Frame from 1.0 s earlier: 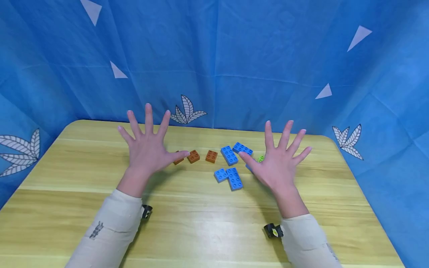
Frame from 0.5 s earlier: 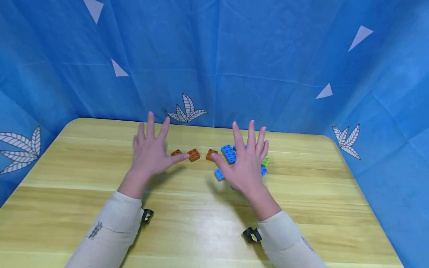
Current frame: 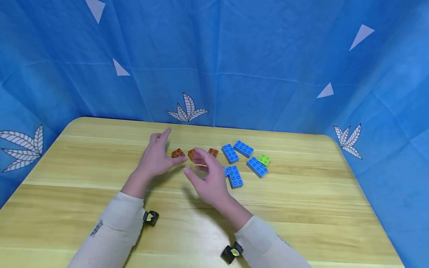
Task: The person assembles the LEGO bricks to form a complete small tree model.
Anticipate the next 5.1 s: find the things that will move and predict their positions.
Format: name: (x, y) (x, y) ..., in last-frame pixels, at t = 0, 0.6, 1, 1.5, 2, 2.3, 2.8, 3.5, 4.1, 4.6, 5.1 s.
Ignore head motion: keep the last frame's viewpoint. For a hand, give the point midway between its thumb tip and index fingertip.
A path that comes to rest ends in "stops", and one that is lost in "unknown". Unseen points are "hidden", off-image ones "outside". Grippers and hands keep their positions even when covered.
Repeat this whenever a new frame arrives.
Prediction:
brown square brick: (178, 155) (178, 155) (177, 153) (178, 153) (180, 154) (186, 157) (196, 166) (206, 168) (211, 170) stops
brown square brick: (192, 155) (192, 155) (192, 155) (195, 154) (198, 163) (200, 171) (204, 176) (213, 173) stops
long blue brick: (235, 176) (240, 176) (241, 176) (241, 176) (242, 176) (244, 177) (246, 177) (251, 176) stops
small blue square brick: (226, 171) (232, 168) (231, 167) (231, 167) (234, 166) (233, 166) (233, 166) (238, 165) stops
left hand: (179, 142) (183, 151) (181, 153) (182, 153) (184, 154) (188, 157) (198, 167) (208, 168) (214, 170) stops
right hand: (193, 157) (201, 164) (197, 159) (198, 157) (201, 166) (203, 172) (208, 177) (217, 173) stops

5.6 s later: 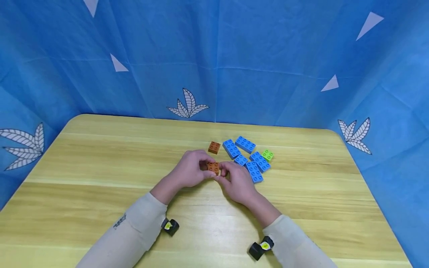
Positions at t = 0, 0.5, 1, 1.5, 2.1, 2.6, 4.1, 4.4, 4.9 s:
brown square brick: (214, 147) (214, 147) (214, 147) (214, 147) (213, 149) (211, 146) (213, 163) stops
left hand: (218, 168) (216, 167) (210, 148) (213, 144) (214, 147) (212, 145) (216, 163) stops

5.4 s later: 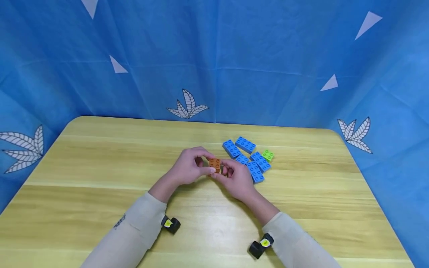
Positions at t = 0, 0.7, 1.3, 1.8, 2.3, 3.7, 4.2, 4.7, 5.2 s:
long blue brick: (231, 149) (231, 149) (231, 149) (232, 150) (224, 149) (205, 149) (202, 152) (203, 158) (203, 160)
left hand: (217, 164) (215, 148) (223, 141) (231, 146) (226, 146) (209, 149) (206, 152) (208, 158) (208, 161)

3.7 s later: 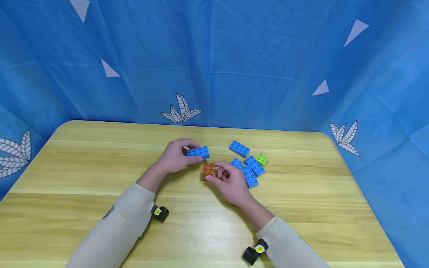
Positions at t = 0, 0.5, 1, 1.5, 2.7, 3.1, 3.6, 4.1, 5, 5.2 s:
long blue brick: (198, 153) (195, 156) (196, 162) stops
long blue brick: (249, 176) (249, 176) (249, 176) (249, 176) (249, 176) (249, 176) (249, 175) (241, 175) (221, 167) (221, 166)
left hand: (203, 153) (200, 156) (201, 162) (202, 165) (208, 167) stops
right hand: (211, 171) (211, 171) (211, 171) (211, 170) (214, 174) (239, 179) (251, 180) (245, 178) (227, 169) (226, 168)

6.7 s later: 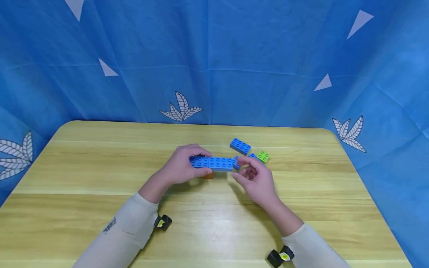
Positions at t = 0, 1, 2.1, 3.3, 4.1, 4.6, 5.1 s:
long blue brick: (253, 156) (255, 163) (220, 150) (202, 160) stops
left hand: (214, 163) (198, 164) (197, 164) (198, 164) (199, 161) stops
right hand: (237, 167) (259, 166) (228, 154) (210, 159) stops

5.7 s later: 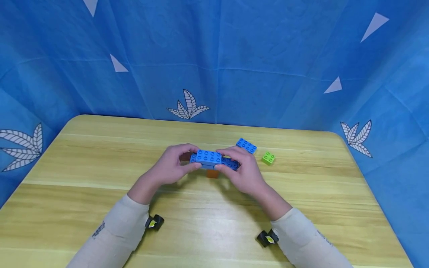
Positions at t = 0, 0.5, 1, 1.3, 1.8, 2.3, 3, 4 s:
right hand: (216, 158) (216, 158) (216, 158) (218, 159) (218, 159) (215, 160) (217, 159) (243, 161)

